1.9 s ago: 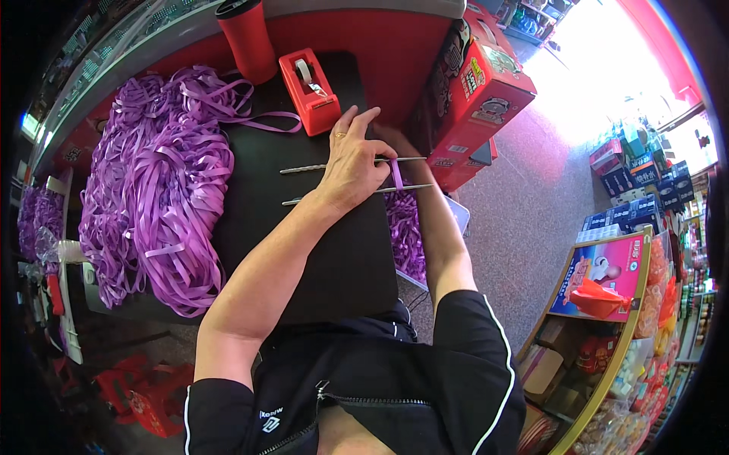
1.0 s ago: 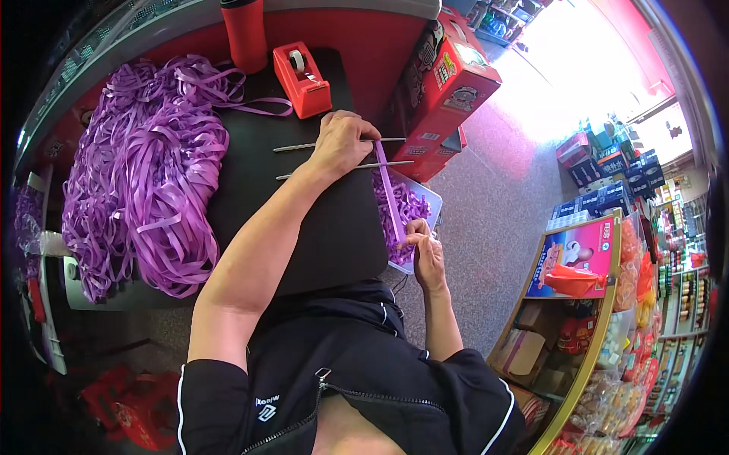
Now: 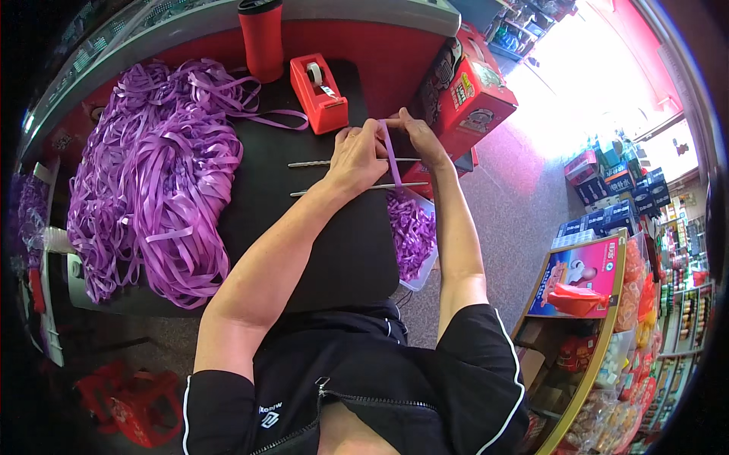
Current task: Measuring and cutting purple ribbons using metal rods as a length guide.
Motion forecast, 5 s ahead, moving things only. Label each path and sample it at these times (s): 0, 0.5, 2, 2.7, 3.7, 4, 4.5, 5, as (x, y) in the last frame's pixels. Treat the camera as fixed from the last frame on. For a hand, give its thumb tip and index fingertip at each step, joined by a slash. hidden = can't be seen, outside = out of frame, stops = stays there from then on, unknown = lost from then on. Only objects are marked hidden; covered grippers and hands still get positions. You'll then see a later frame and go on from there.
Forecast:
purple ribbon strip: (391, 155) (396, 173) (398, 178) (399, 176) hidden hidden (396, 176) (398, 184)
left hand: (382, 161)/(381, 137) (384, 161)/(392, 144) (394, 165)/(404, 168) (373, 158)/(393, 159) unknown
right hand: (404, 109)/(383, 125) (414, 191)/(396, 193) (414, 192)/(398, 198) (442, 201)/(423, 193) (334, 74)/(342, 84) (347, 71)/(354, 79) (351, 99)/(356, 110) (350, 104)/(350, 114)

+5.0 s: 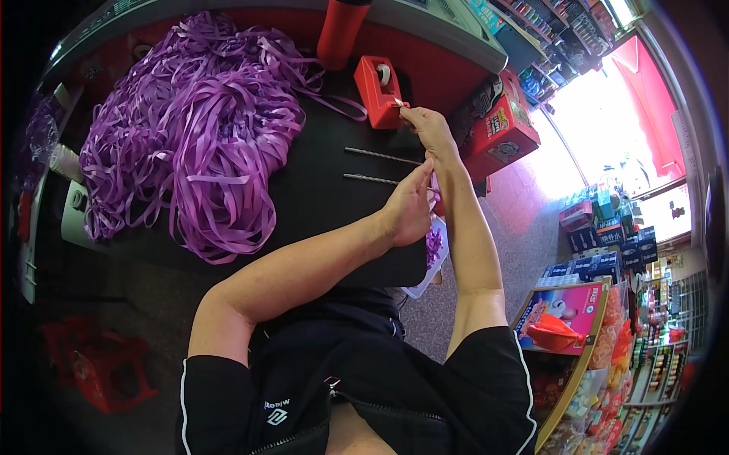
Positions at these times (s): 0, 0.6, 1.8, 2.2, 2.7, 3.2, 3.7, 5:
piece of clear tape: (399, 102) (394, 98) hidden (437, 128) (436, 178) (438, 182) (444, 172) (429, 172)
left hand: (427, 159)/(447, 161) (425, 161)/(445, 164) (425, 157)/(454, 164) (425, 156)/(438, 165) (433, 169)/(436, 169) (430, 172)/(436, 173) (428, 167)/(429, 158) unknown
right hand: (401, 108)/(397, 118) (399, 109)/(397, 118) (397, 115)/(404, 113) (444, 137)/(439, 141) (446, 177)/(440, 181) (452, 186)/(441, 184) (457, 174)/(450, 173) (433, 173)/(441, 177)

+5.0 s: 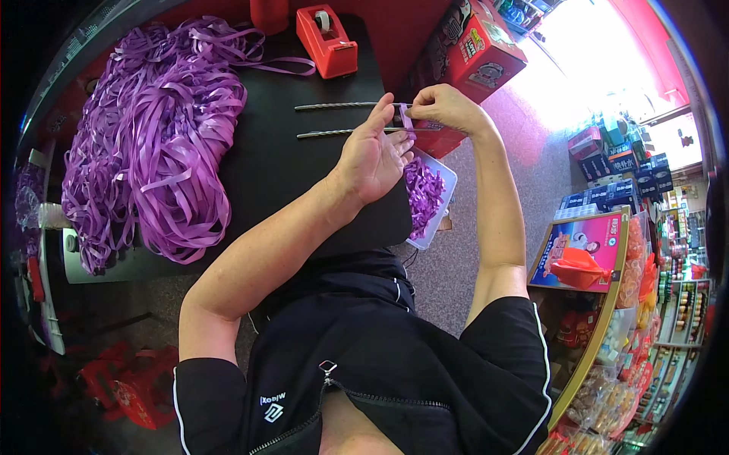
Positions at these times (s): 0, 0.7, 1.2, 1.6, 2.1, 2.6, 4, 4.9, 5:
right hand: (409, 113)/(420, 115) (409, 114)/(413, 97) (412, 126)/(400, 123) (398, 120)/(385, 116) (404, 122)/(397, 125) (418, 115)/(409, 125) (432, 114)/(426, 119) (393, 122)/(386, 123) (393, 121)/(387, 120)

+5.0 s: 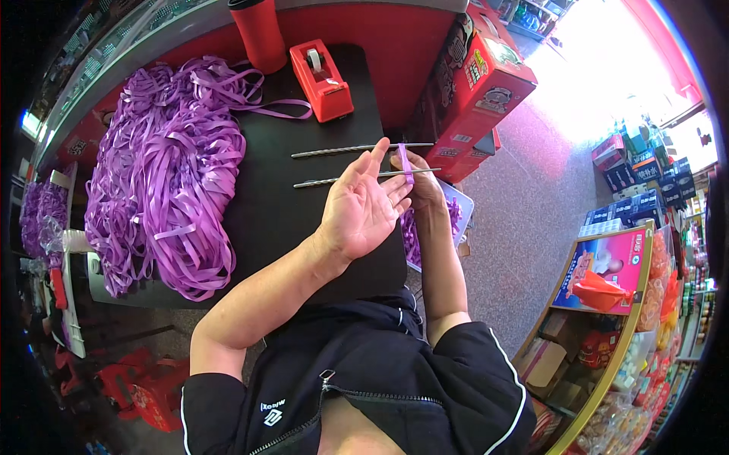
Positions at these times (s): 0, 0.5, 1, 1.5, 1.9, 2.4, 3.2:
right hand: (396, 158)/(391, 157) (380, 168)/(367, 165) (441, 169)/(442, 170) (410, 159)/(409, 151) (408, 167)/(420, 158) (406, 154)/(414, 149) (439, 140)/(445, 145)

